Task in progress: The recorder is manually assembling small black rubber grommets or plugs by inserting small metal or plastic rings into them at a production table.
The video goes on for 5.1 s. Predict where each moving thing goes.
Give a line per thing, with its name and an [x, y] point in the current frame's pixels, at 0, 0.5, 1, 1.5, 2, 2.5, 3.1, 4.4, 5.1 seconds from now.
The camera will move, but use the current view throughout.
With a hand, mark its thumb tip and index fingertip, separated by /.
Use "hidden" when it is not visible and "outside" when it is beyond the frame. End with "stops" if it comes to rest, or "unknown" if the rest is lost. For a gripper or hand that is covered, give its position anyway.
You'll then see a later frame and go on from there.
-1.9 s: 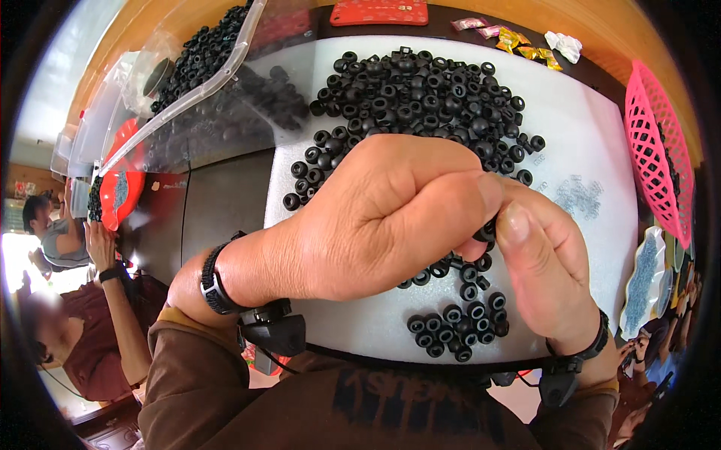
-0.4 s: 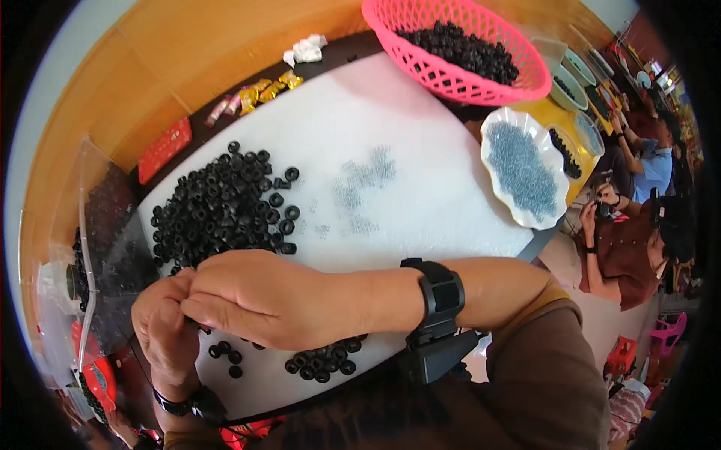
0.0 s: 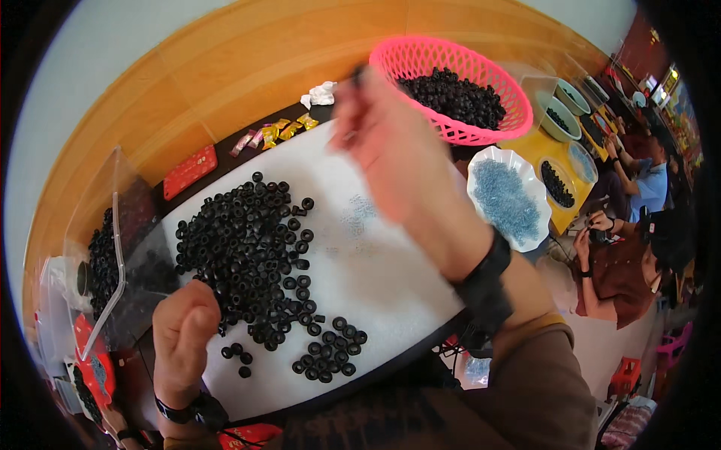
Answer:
black round plastic shell: [226, 352] [226, 352] [225, 349] [260, 335] [279, 296] [290, 294] [280, 332] [287, 272] [291, 276]
small metal spring: hidden hidden hidden hidden hidden hidden [224, 301] [282, 274] hidden
left hand: [206, 309]/[211, 329] [196, 347]/[196, 359] [236, 357]/[227, 340] [265, 355]/[261, 327] [277, 327]/[260, 299] [274, 309]/[274, 283] [255, 307]/[251, 288] [262, 287]/[264, 271] [281, 290]/[296, 273]
right hand: [382, 72]/[350, 97] [316, 213]/[290, 229] [314, 233]/[300, 250] [297, 338]/[273, 308] [296, 292]/[282, 285] [307, 273]/[288, 282] [297, 344]/[269, 336] [306, 264]/[292, 259] [315, 260]/[286, 247]

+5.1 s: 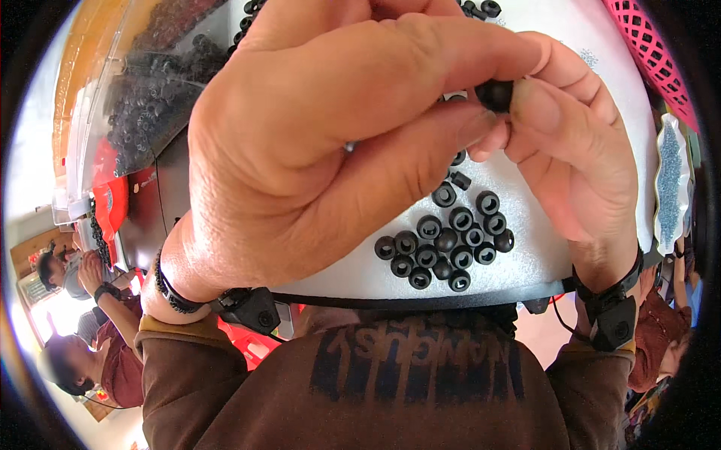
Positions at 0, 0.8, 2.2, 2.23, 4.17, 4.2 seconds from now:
black round plastic shell: [496, 93] [541, 35] [482, 137] [475, 141] [442, 137] [442, 137]
small black plastic plunger: [460, 180] hidden hidden hidden [425, 132] [426, 133]
left hand: [446, 113]/[502, 93] [416, 195]/[450, 184] [375, 119]/[375, 104] [376, 112]/[378, 100] [375, 142]/[411, 86] [372, 141]/[409, 86]
right hand: [570, 92]/[481, 35] [582, 61]/[491, 41] [533, 126]/[457, 124] [524, 136]/[451, 131] [445, 179]/[432, 134] [445, 179]/[430, 135]

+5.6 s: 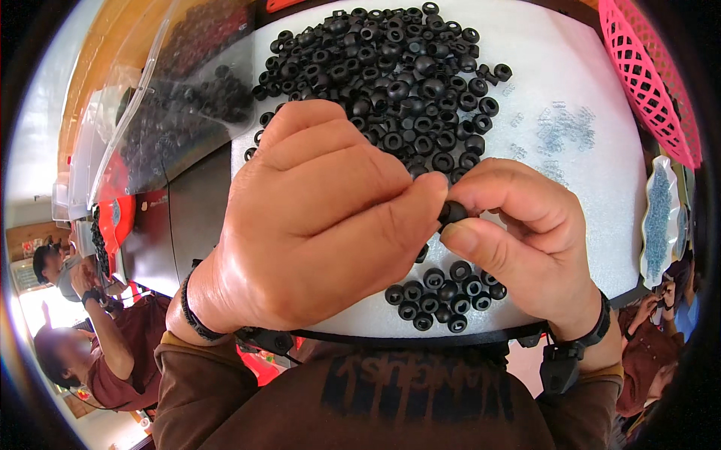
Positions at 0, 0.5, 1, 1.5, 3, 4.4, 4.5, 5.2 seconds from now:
black round plastic shell: [453, 214] [453, 213] [459, 215] [448, 238] [448, 242] [449, 232] [448, 233] [454, 231]
left hand: [395, 217]/[437, 183] [414, 212]/[451, 174] [423, 214]/[448, 179] [430, 223]/[447, 196] [415, 253]/[398, 209] [391, 248]/[387, 215] [391, 248]/[386, 217] [410, 250]/[401, 205]
right hand: [454, 245]/[448, 214] [477, 229]/[447, 196] [479, 225]/[444, 196] [473, 239]/[429, 226] [451, 269]/[426, 236] [438, 261]/[434, 221] [437, 259]/[434, 221] [445, 254]/[445, 214]

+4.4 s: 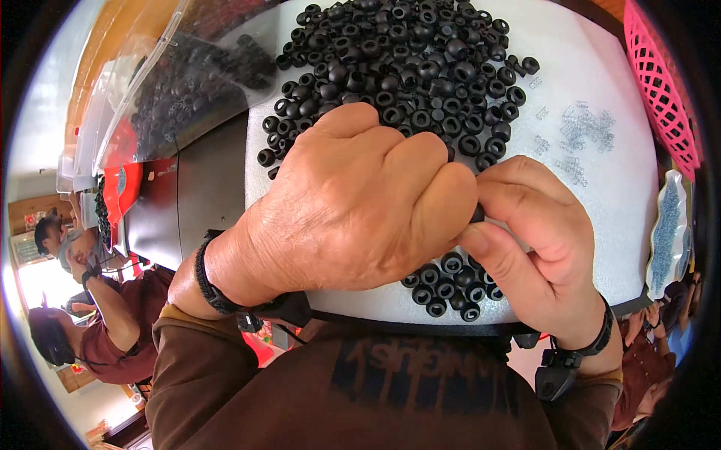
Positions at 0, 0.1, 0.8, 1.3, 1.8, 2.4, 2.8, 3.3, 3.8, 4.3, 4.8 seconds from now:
black round plastic shell: [477, 214] [475, 215] [481, 214] [478, 215] [479, 221] [477, 215] [471, 233] [472, 227] [472, 222] [462, 219] hidden
left hand: [412, 227]/[415, 191] [413, 228]/[413, 193] [432, 231]/[429, 183] [436, 225]/[441, 180] [433, 220]/[432, 179] [465, 218]/[468, 170] [438, 244]/[421, 202] [445, 238]/[416, 222] [452, 240]/[428, 203] [453, 239]/[428, 225] [290, 172]/[287, 189]
right hand: [465, 243]/[463, 201] [464, 240]/[462, 201] [471, 236]/[474, 195] [468, 242]/[477, 197] [466, 243]/[468, 201] [478, 249]/[473, 208] [475, 265]/[467, 236] [481, 272]/[464, 245] [494, 217]/[458, 221] [483, 222]/[471, 253] unknown

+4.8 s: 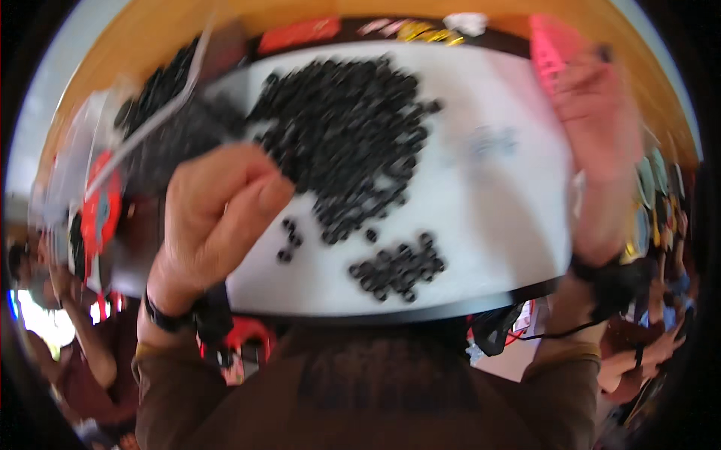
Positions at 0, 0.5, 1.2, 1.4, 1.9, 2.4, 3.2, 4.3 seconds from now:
left hand: [279, 176]/[273, 192] [258, 251]/[250, 246] [378, 192]/[363, 191] [436, 177]/[421, 179] [470, 102]/[449, 113] [469, 54]/[459, 76] [475, 141]/[451, 131] [406, 384]/[426, 360]
right hand: [612, 77]/[600, 63] [596, 66]/[595, 67] [403, 231]/[394, 203] [377, 274]/[362, 205] [267, 270]/[251, 233] [309, 245]/[322, 192] [310, 299]/[301, 265] [330, 370]/[297, 343]

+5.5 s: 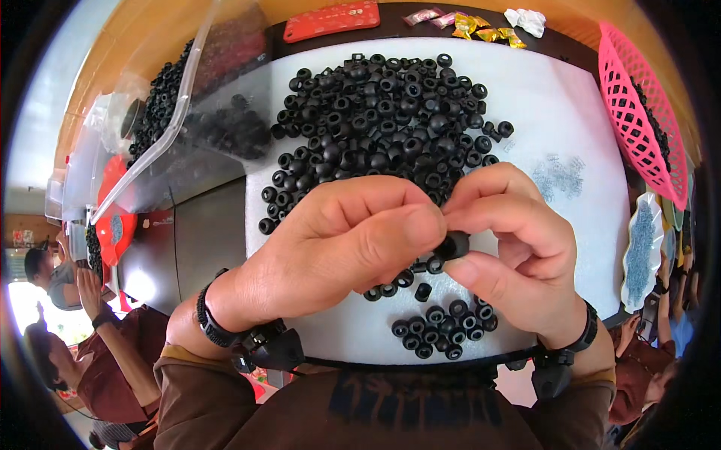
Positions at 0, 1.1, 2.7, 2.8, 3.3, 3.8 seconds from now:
black round plastic shell: [453, 244] [400, 432] hidden [479, 270] [484, 251] [529, 254]
small metal spring: hidden hidden hidden [481, 264] [484, 247] [530, 251]
small black plastic plunger: [278, 238] [278, 238] [278, 238] [282, 238] [296, 240] [311, 241]
left hand: [435, 217]/[437, 240] [508, 230]/[515, 221] [429, 299]/[438, 282] [386, 285]/[404, 217] [288, 251]/[295, 241] [303, 248]/[302, 235]
right hand: [456, 280]/[448, 223] [413, 441]/[405, 420] [473, 294]/[469, 257] [487, 288]/[477, 257] [493, 266]/[475, 225] [542, 264]/[515, 232]

